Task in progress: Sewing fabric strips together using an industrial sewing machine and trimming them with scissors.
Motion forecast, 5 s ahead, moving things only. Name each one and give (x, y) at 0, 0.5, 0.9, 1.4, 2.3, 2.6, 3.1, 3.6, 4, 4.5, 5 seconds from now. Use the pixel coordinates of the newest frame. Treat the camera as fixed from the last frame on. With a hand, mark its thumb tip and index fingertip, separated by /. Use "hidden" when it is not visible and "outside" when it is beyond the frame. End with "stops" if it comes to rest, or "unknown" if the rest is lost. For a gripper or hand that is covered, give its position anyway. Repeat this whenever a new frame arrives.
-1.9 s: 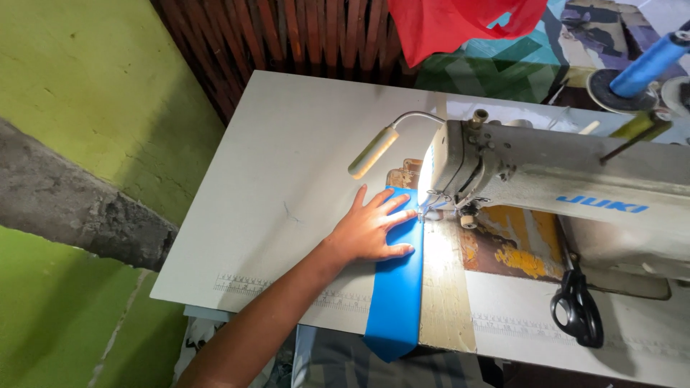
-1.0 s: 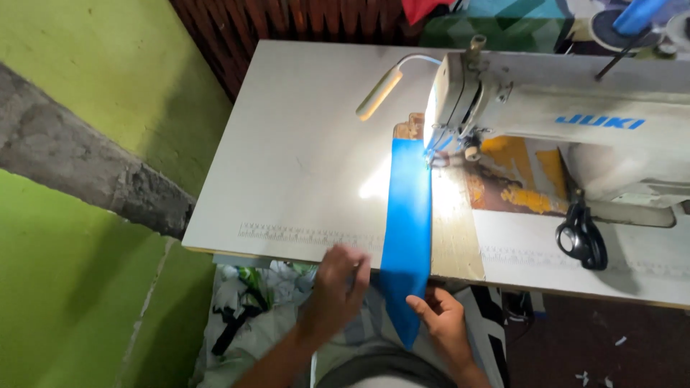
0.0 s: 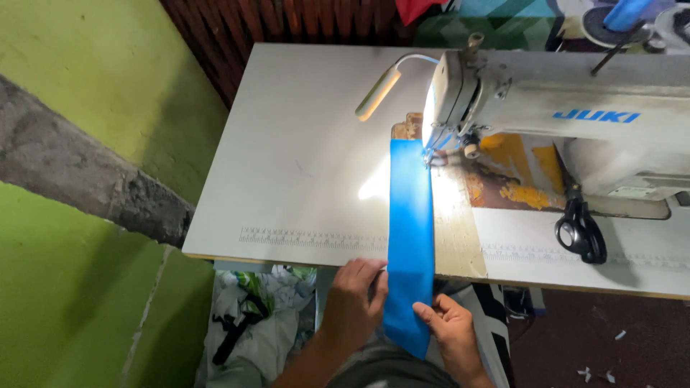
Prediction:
blue fabric strip: (411, 244) (414, 234) (414, 212) (413, 200) (409, 192) (407, 185) (413, 177) stops
left hand: (388, 271)/(391, 263) (416, 251)/(424, 217) (419, 250)/(427, 221) (418, 229)/(425, 202) (411, 178)/(416, 159) (411, 169)/(417, 150) (413, 274)/(407, 268) (405, 266)/(396, 264) (390, 264)/(385, 261) (389, 269)/(384, 266) (385, 267)/(379, 267)
right hand: (418, 303)/(416, 305) (420, 303)/(428, 304) (430, 273)/(427, 255) (432, 250)/(427, 233) (425, 195)/(423, 185) (423, 185)/(427, 177) (431, 280)/(424, 267) (437, 264)/(437, 269) (422, 270)/(429, 271) (423, 276)/(428, 276) (421, 278)/(424, 274)

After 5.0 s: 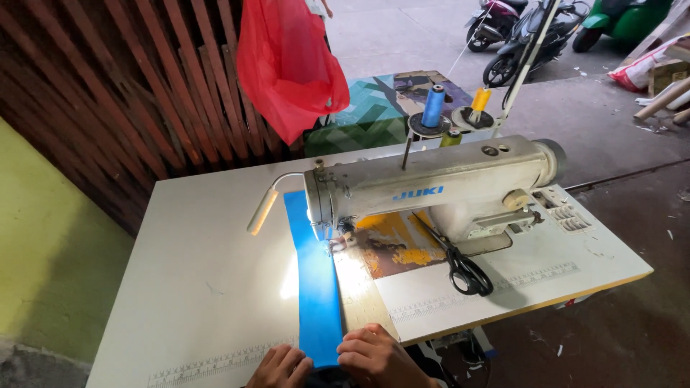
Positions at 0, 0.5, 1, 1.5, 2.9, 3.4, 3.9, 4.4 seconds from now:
blue fabric strip: (316, 274) (314, 273) (307, 269) (307, 268) (304, 242) (301, 224) stops
left hand: (315, 365)/(309, 368) (301, 376)/(301, 381) (320, 320)/(321, 302) (311, 313)/(311, 293) (328, 297)/(327, 271) (324, 271)/(324, 250) (323, 290)/(323, 290) (319, 298)/(328, 292)
right hand: (336, 367)/(339, 362) (342, 365)/(336, 364) (336, 365)/(336, 363) (340, 364)/(336, 360) (338, 316)/(332, 314) (333, 291)/(328, 289) (336, 290)/(330, 286) (340, 298)/(331, 289)

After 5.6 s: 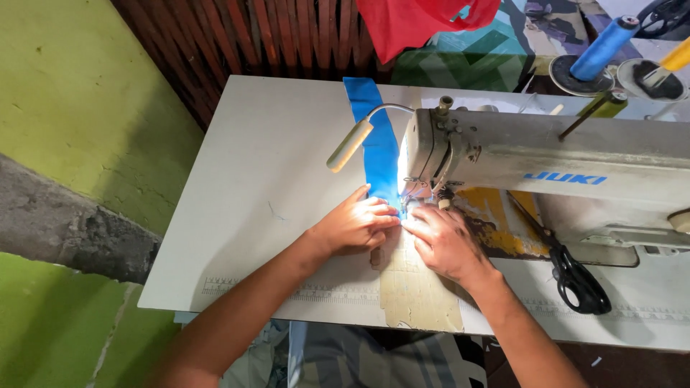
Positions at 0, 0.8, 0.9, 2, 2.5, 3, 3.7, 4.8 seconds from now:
blue fabric strip: (378, 145) (373, 133) (374, 133) (302, 206) (301, 207) (298, 208) (300, 206) (290, 186)
left hand: (380, 233)/(398, 223) (380, 216)/(395, 207) (381, 215)/(396, 207) (382, 231)/(376, 227) (385, 243)/(403, 237) (381, 253)/(401, 245) (381, 249)/(399, 243) (377, 213)/(395, 211)
right hand: (414, 238)/(406, 226) (479, 252)/(472, 233) (508, 243)/(505, 228) (485, 258)/(482, 241) (424, 238)/(416, 233) (411, 258)/(404, 250) (414, 251)/(407, 246) (578, 240)/(578, 227)

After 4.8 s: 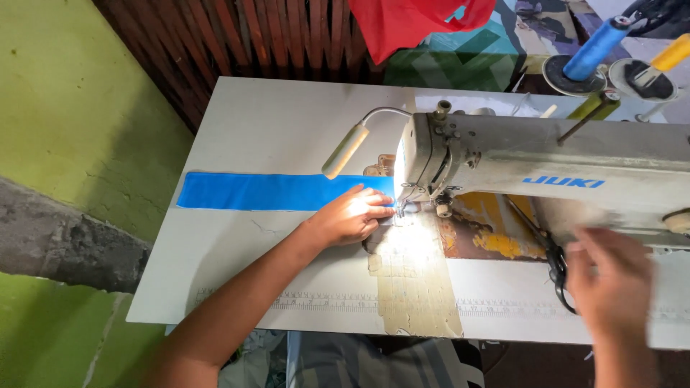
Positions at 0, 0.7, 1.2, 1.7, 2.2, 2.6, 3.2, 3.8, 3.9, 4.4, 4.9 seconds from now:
blue fabric strip: (286, 192) (285, 193) (283, 272) (380, 296) (382, 295) (382, 295) (382, 294) (383, 282) (382, 279) (390, 274) (388, 269)
left hand: (376, 217)/(393, 215) (372, 212)/(390, 208) (308, 276)/(308, 267) (395, 253)/(397, 227) (397, 258)/(399, 232) (397, 258)/(399, 230) (395, 251)/(397, 220) (394, 225)/(395, 198) (394, 221)/(393, 194) (397, 325)/(399, 285) (399, 329)/(404, 289)
right hand: (579, 243)/(579, 230) (624, 261)/(651, 241) (515, 303)/(520, 281) (399, 309)/(395, 281) (402, 310)/(399, 283) (402, 309)/(400, 283) (402, 303)/(399, 276) (402, 273)/(400, 250) (402, 273)/(398, 249) (463, 381)/(467, 358) (410, 361)/(406, 330)

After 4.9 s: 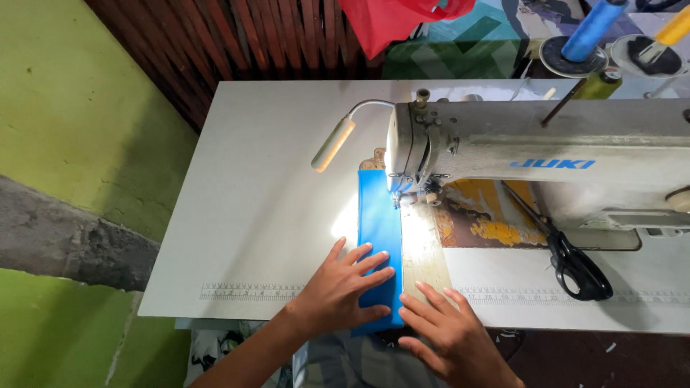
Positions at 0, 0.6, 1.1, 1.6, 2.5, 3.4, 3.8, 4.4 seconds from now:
blue fabric strip: (379, 254) (376, 241) (373, 234) (374, 226) (372, 197) (371, 176) (369, 159) (369, 139)
left hand: (390, 312)/(395, 273) (388, 278)/(392, 242) (386, 246)/(390, 213) (385, 256)/(386, 231) (388, 271)/(390, 234) (389, 267)/(390, 234) (388, 246)/(388, 214) (386, 215)/(386, 187)
right hand: (402, 343)/(398, 314) (397, 298)/(397, 284) (395, 266)/(394, 249) (398, 298)/(391, 275) (395, 290)/(389, 271) (400, 283)/(395, 270) (406, 264)/(395, 247) (407, 229)/(401, 221)

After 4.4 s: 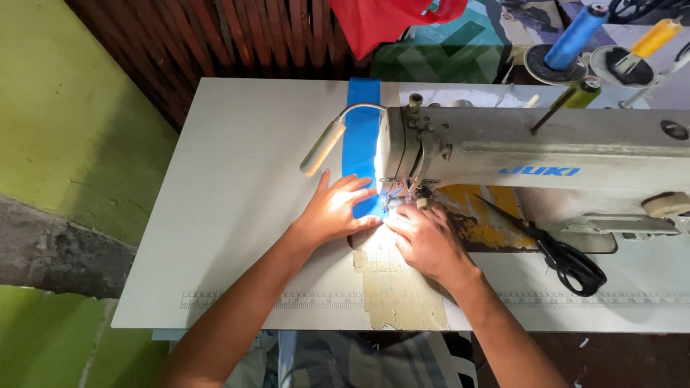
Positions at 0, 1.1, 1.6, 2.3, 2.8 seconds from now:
blue fabric strip: (360, 143) (358, 131) (346, 125) (230, 195) (225, 232)
black-handled scissors: (549, 248) (549, 248) (549, 248) (546, 248) (520, 279)
left hand: (377, 221)/(376, 193) (376, 184)/(376, 163) (367, 170)/(362, 143) (296, 204)/(296, 183) (324, 249)/(314, 229)

